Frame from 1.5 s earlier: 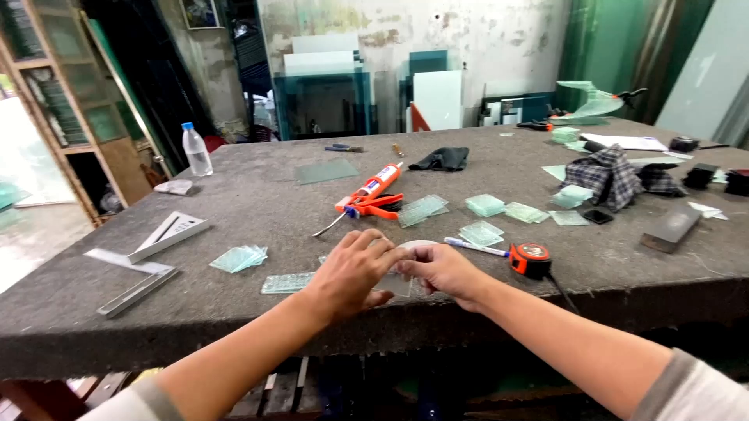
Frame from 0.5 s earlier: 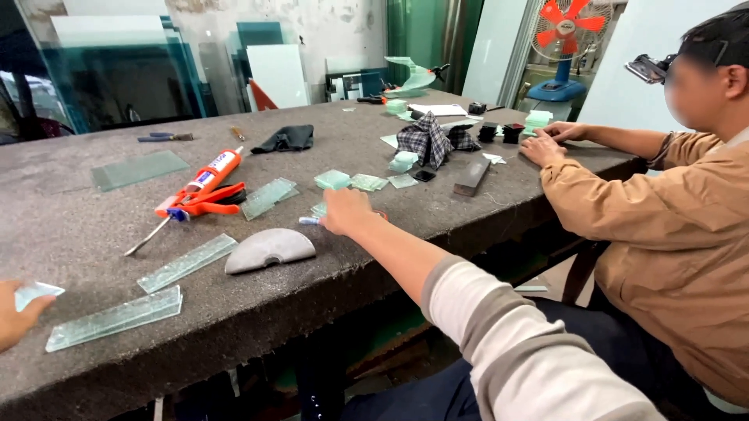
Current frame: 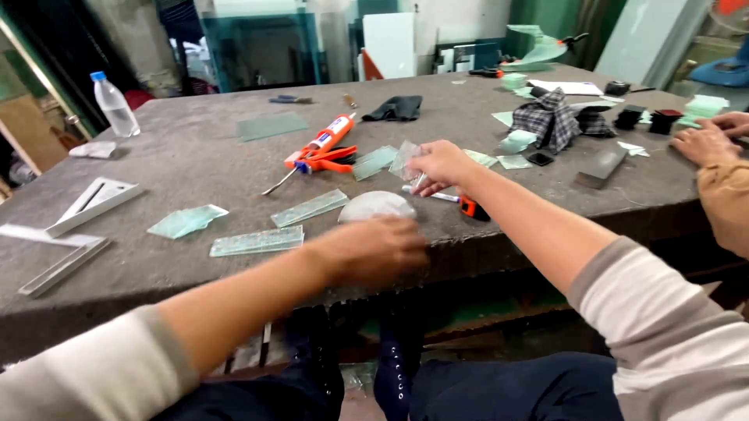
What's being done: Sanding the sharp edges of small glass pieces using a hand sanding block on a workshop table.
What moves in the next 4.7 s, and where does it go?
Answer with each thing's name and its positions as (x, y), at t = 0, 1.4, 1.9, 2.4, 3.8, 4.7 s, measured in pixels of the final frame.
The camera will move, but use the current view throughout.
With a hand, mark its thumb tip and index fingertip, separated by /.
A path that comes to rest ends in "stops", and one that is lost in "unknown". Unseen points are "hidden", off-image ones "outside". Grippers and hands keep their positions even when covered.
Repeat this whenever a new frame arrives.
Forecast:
small clear glass square: (407, 161) hidden hidden (376, 164) (368, 183) (366, 186)
left hand: (399, 261)/(416, 254) (352, 272)/(381, 278) (355, 273)/(382, 280) (346, 277)/(385, 282) (329, 316)/(366, 295) (329, 320)/(363, 295)

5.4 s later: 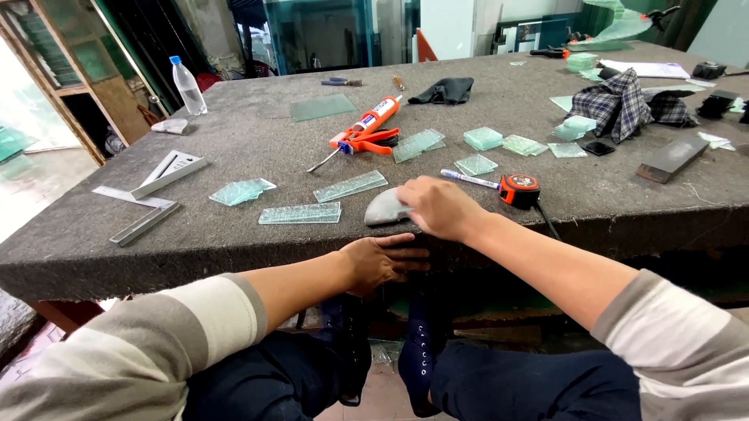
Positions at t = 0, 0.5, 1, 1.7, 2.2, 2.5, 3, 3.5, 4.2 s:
small clear glass square: (403, 206) (400, 202) (401, 202) (420, 175) (414, 178) (418, 174) (414, 177) (416, 192) (409, 200)
right hand: (408, 210)/(407, 202) (406, 208)/(406, 201) (409, 207)/(406, 200) (422, 188)/(432, 172) (418, 193)/(427, 177) (421, 190)/(428, 175) (419, 193)/(425, 177) (411, 196)/(413, 185) (411, 199)/(410, 198)

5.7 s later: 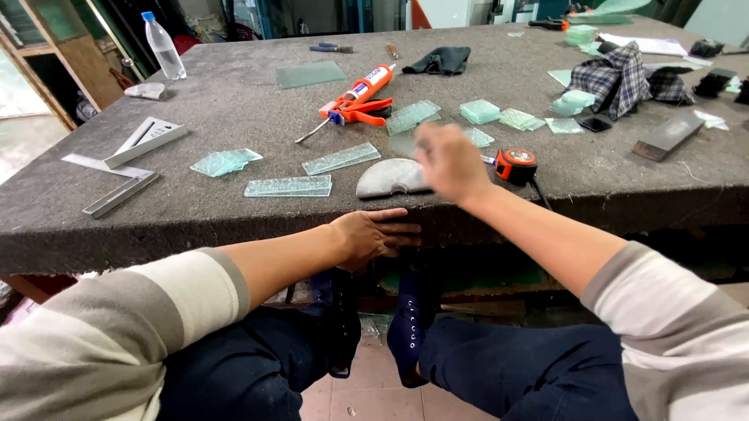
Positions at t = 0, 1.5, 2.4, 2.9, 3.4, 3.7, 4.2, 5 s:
small clear glass square: (405, 144) (452, 148) (401, 174) (401, 167) (393, 175) (393, 175) (393, 177) (411, 153)
right hand: (417, 152)/(425, 150) (449, 144)/(447, 131) (406, 177)/(404, 168) (404, 170)/(400, 165) (398, 171)/(396, 173) (399, 170)/(396, 173) (395, 180)/(386, 181) (411, 157)/(403, 142)

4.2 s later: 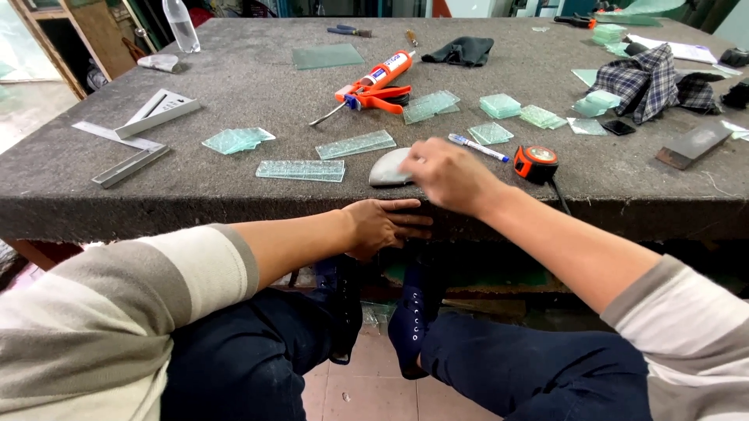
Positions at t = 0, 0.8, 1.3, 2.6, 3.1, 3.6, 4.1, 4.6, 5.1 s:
small clear glass square: (408, 167) (429, 143) (424, 147) (446, 139) (428, 135) (412, 166) (412, 163) stops
right hand: (411, 170)/(401, 170) (428, 147)/(421, 131) (430, 147)/(423, 130) (448, 128)/(448, 129) (430, 135)/(425, 130) (419, 162)/(415, 161) (422, 159)/(415, 161) (423, 155)/(417, 160) (415, 152)/(405, 156)

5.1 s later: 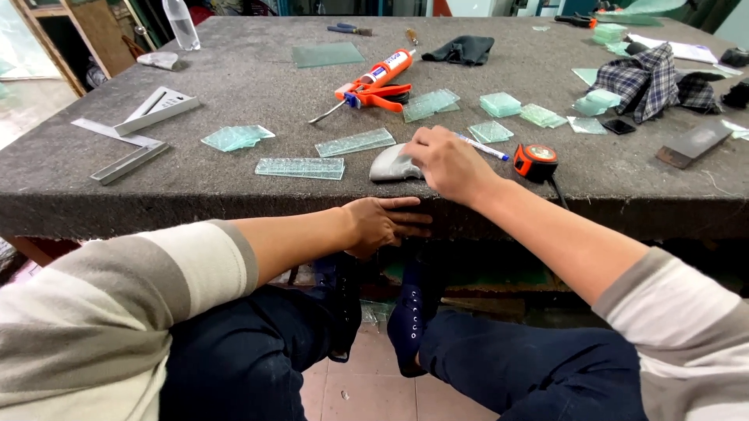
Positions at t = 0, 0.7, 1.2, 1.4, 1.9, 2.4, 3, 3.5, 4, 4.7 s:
small clear glass square: (408, 158) (399, 155) (423, 140) (423, 144) (429, 135) (462, 132) (460, 141) stops
right hand: (416, 150)/(406, 154) (407, 155)/(400, 148) (428, 145)/(423, 126) (428, 147)/(422, 129) (430, 143)/(423, 126) (461, 130)/(462, 115) (470, 148)/(475, 141) stops

